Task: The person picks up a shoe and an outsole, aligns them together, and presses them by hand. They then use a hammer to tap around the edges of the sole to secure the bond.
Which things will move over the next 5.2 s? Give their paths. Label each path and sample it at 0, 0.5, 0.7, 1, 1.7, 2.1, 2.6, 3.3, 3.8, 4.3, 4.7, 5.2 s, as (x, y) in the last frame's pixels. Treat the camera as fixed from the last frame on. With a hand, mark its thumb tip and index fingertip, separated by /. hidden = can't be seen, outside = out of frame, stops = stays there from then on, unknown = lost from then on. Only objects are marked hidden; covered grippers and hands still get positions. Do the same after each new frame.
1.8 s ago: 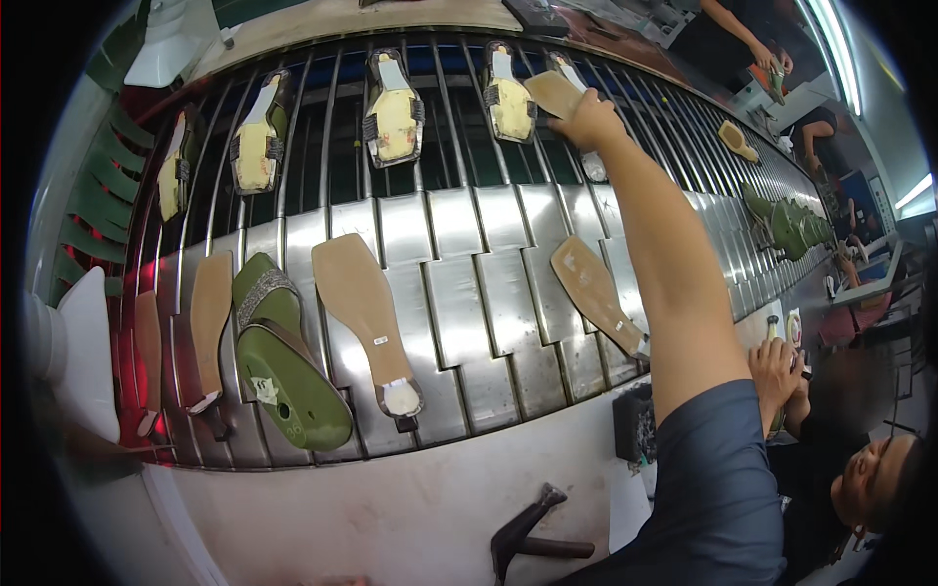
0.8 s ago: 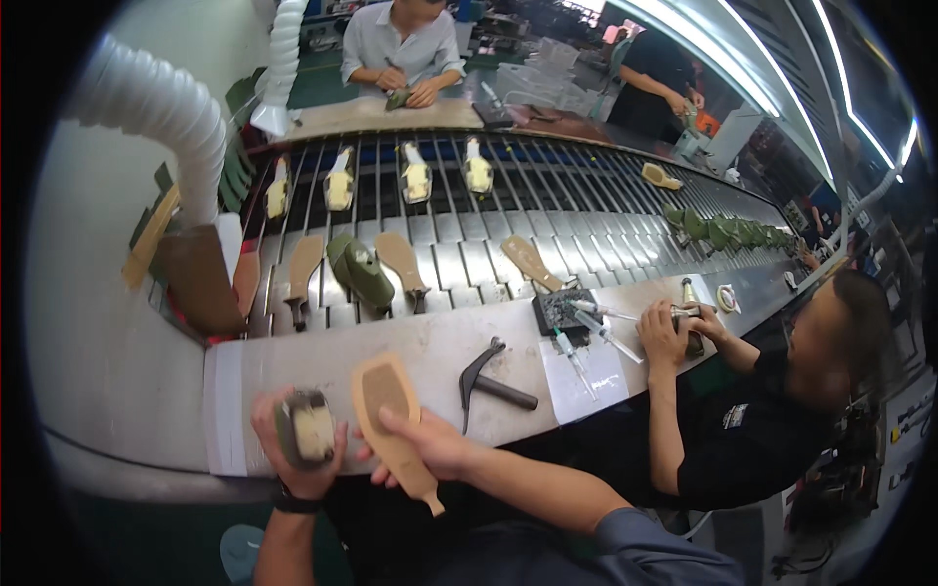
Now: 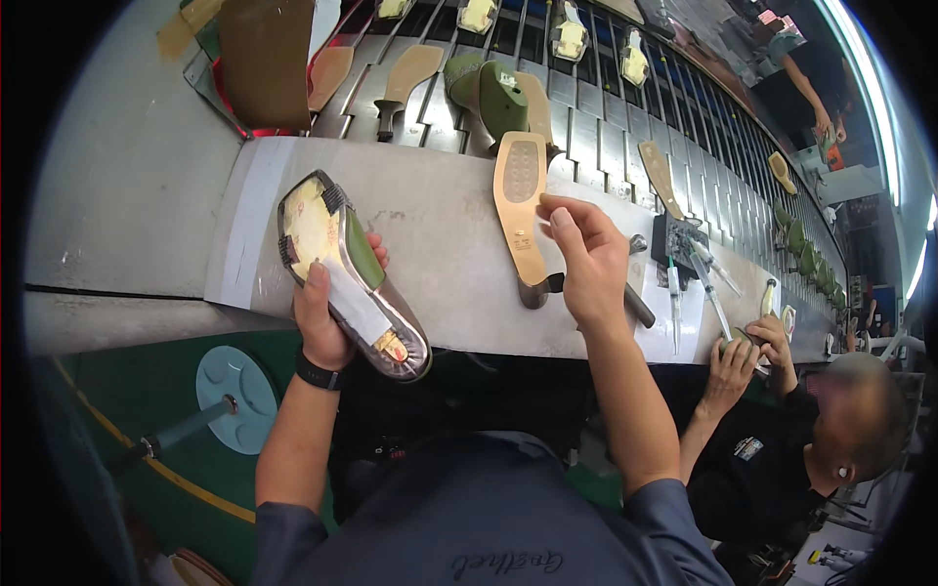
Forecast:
silver sandal upper on green last: (352, 275) (351, 273) (351, 276) (392, 257) (504, 236) (489, 264) (472, 273) (506, 255) (489, 273) (430, 240) (440, 289) (432, 265)
tan outsole with silver heel: (522, 212) (524, 214) (531, 224) (533, 355) (526, 347) (515, 339) (507, 349) (531, 345) (502, 360) (461, 340) (517, 285) (512, 267)
left hand: (305, 256)/(350, 224) (305, 256)/(352, 220) (299, 261)/(360, 220) (390, 270)/(404, 205) (530, 243)/(539, 160) (546, 347)/(552, 212) (534, 367)/(545, 229) (505, 273)/(556, 213) (474, 269)/(521, 244) (421, 146)/(497, 199) (452, 143)/(534, 145) (462, 206)/(500, 130)
right hand: (557, 206)/(545, 200) (518, 237)/(517, 268) (537, 301)/(548, 289) (571, 390)/(548, 378) (519, 380)/(484, 361) (505, 367)/(465, 361) (501, 371)/(457, 361) (524, 352)/(480, 347) (489, 370)/(475, 393) (474, 359)/(453, 376) (530, 296)/(483, 303) (527, 268)/(488, 283)

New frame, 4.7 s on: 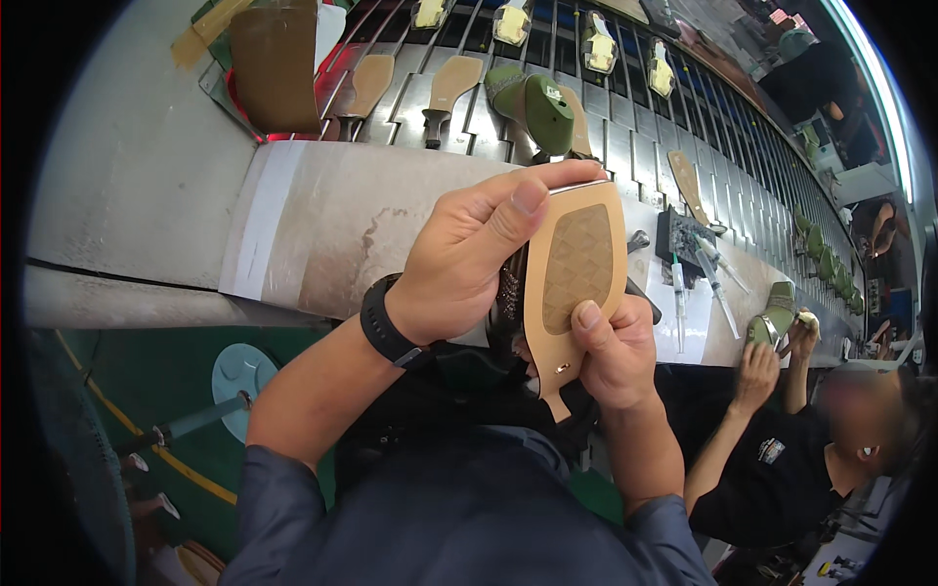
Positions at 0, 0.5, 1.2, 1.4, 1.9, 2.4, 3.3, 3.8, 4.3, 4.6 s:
silver sandal upper on green last: (513, 293) (509, 273) (439, 306) (435, 305) (432, 275) (442, 261) (469, 304) (440, 308) (428, 298) (428, 300)
tan outsole with silver heel: (573, 290) (570, 274) (399, 356) (393, 348) (477, 265) (466, 245) (502, 296) (470, 323) (452, 322) (448, 322)
left hand: (530, 169)/(587, 168) (537, 223)/(560, 154) (376, 253)/(404, 249) (389, 261)/(396, 246) (482, 116)/(508, 117) (476, 111)/(504, 109) (370, 191)/(429, 205) (436, 180)/(475, 214) (421, 181)/(483, 229) (424, 187)/(476, 231)
right hand: (581, 299)/(537, 305) (579, 275)/(542, 287) (422, 377)/(458, 391) (421, 369)/(452, 384) (490, 286)/(475, 306) (479, 282)/(462, 312) (569, 349)/(559, 321) (476, 219)/(487, 280) (495, 312)/(460, 307) (493, 287)/(458, 317)

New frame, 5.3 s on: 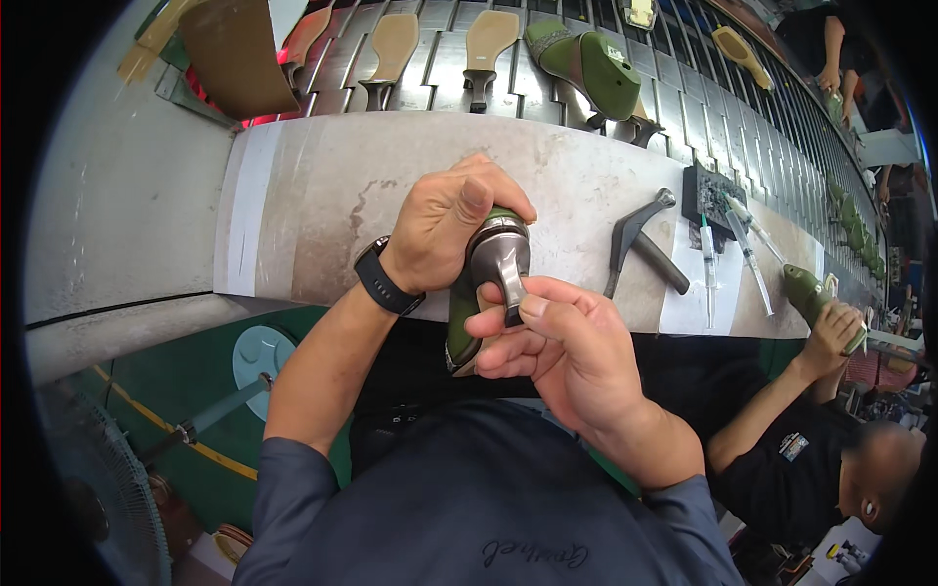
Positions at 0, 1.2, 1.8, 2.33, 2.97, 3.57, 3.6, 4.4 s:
silver sandal upper on green last: (476, 293) (482, 269) (479, 276) (474, 277) (427, 229) (428, 245) (428, 244) (428, 253)
tan outsole with silver heel: (494, 315) (520, 282) (516, 290) (510, 288) (440, 213) (441, 268) (442, 268) (441, 282)
left hand: (487, 181)/(525, 218) (536, 125)/(532, 158) (536, 149)/(519, 162) (533, 149)/(515, 160) (404, 249)/(358, 191) (438, 295)/(413, 233) (438, 295)/(413, 234) (421, 308)/(429, 238)
right hand: (527, 295)/(490, 291) (514, 192)/(567, 213) (505, 219)/(510, 211) (499, 268)/(513, 219) (453, 224)/(470, 162) (444, 285)/(436, 212) (446, 287)/(437, 212) (445, 289)/(437, 224)

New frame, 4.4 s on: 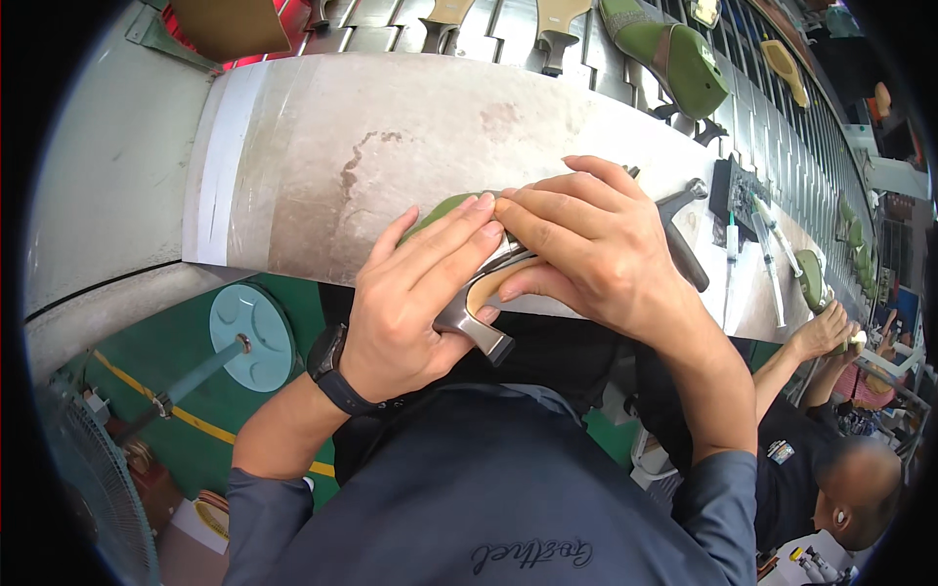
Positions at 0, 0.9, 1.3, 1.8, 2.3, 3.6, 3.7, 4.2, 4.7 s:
silver sandal upper on green last: (491, 237) (488, 232) (491, 219) (531, 231) (537, 218) (575, 194) (572, 196) (567, 210) (562, 213)
tan outsole with silver heel: (506, 274) (512, 281) (528, 265) (555, 255) (569, 237) (602, 185) (595, 203) (595, 203) (587, 224)
dark cobbler's hammer: (674, 227) (674, 227) (674, 227) (674, 227) (674, 227) (697, 237) (711, 206) (694, 256) (604, 342)
left hand: (469, 299)/(497, 220) (487, 299)/(502, 250) (496, 288)/(496, 227) (534, 273)/(534, 196) (526, 259)/(533, 183) (551, 255)/(613, 158) (550, 256)/(608, 154) (553, 249)/(588, 141) (548, 265)/(588, 142)
right hand: (509, 282)/(510, 205) (512, 290)/(514, 228) (526, 267)/(526, 219) (562, 250)/(560, 181) (629, 221)/(671, 175) (650, 227)/(641, 198) (657, 188)/(653, 165) (636, 243)/(639, 209) (551, 313)/(574, 277)

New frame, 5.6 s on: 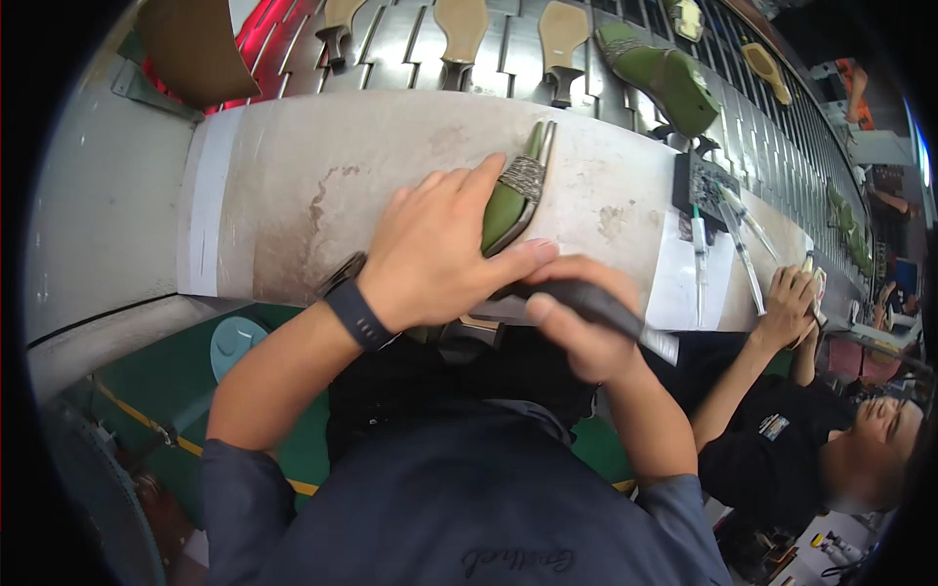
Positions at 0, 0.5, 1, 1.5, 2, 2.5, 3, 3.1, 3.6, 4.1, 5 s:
silver sandal upper on green last: (501, 217) (524, 236) (501, 294) (425, 247) (416, 250) (416, 247) (414, 246) (410, 249) (417, 243) (419, 242) (429, 250)
tan outsole with silver heel: (532, 223) (561, 250) (592, 334) (476, 265) (471, 264) (469, 256) (469, 253) (466, 255) (473, 251) (470, 243) (484, 254)
dark cobbler's hammer: (589, 305) (674, 312) (749, 410) (594, 347) (562, 345) (560, 356) (560, 388) (555, 401) (554, 452) (597, 357) (585, 230)
left hand: (526, 243)/(494, 159) (587, 290)/(600, 110) (576, 328)/(653, 250) (496, 333)/(445, 290) (478, 331)/(448, 302) (475, 341)/(456, 309) (469, 333)/(445, 293) (467, 332)/(446, 289) (487, 337)/(444, 282) (466, 320)/(456, 298) (474, 334)/(468, 318)
right hand: (530, 303)/(528, 271) (648, 288)/(648, 243) (683, 428)/(715, 373) (554, 337)/(546, 310) (530, 334)/(520, 310) (512, 353)/(510, 323) (488, 372)/(483, 343) (483, 385)/(479, 355) (486, 448)/(482, 418) (522, 350)/(518, 313) (477, 202)/(474, 177)

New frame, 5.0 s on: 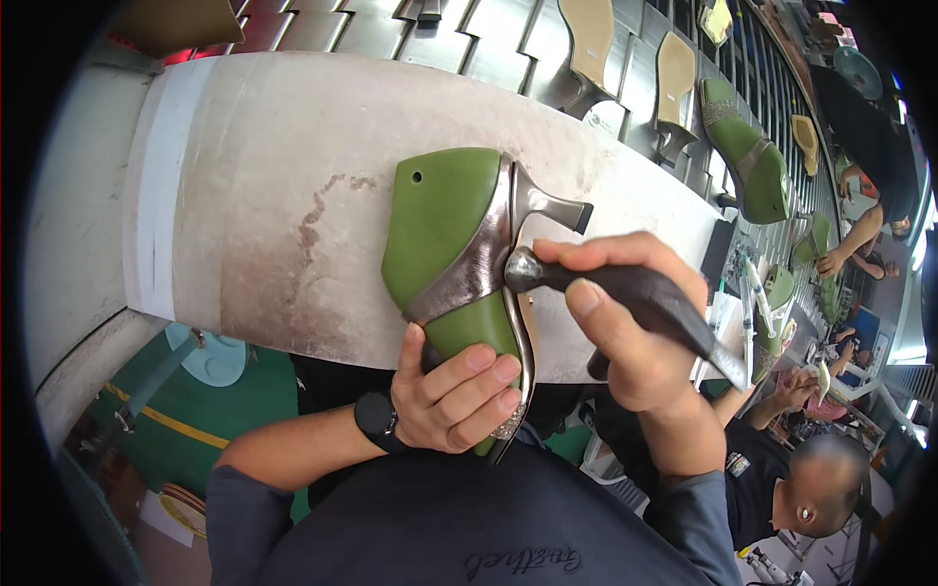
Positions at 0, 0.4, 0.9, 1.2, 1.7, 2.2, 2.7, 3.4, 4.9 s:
silver sandal upper on green last: (462, 290) (451, 283) (452, 286) (454, 278) (450, 279) (452, 279) (374, 208) outside outside
tan outsole with silver heel: (528, 308) (516, 310) (517, 308) (518, 302) (514, 300) (515, 305) (388, 288) hidden hidden
dark cobbler's hammer: (633, 296) (643, 276) (583, 499) (680, 475) (622, 303) (621, 250) (626, 281) stops
tan outsole with silver heel: (674, 88) (674, 88) (674, 88) (674, 88) (674, 88) (674, 88) (674, 88) (674, 88) outside
left hand: (505, 391)/(512, 388) (491, 371)/(499, 365) (490, 373)/(496, 354) (501, 369)/(492, 349) (491, 362)/(497, 356) (500, 374)/(504, 370) (300, 370)/(296, 274) (336, 254)/(321, 222) (278, 282)/(273, 262)
right hand: (569, 288)/(566, 249) (579, 287)/(557, 268) (523, 477)/(530, 453) (649, 464)/(667, 410) (577, 277)/(567, 248) (533, 269)/(535, 253) (572, 325)/(568, 271) outside (693, 11)/(727, 15)

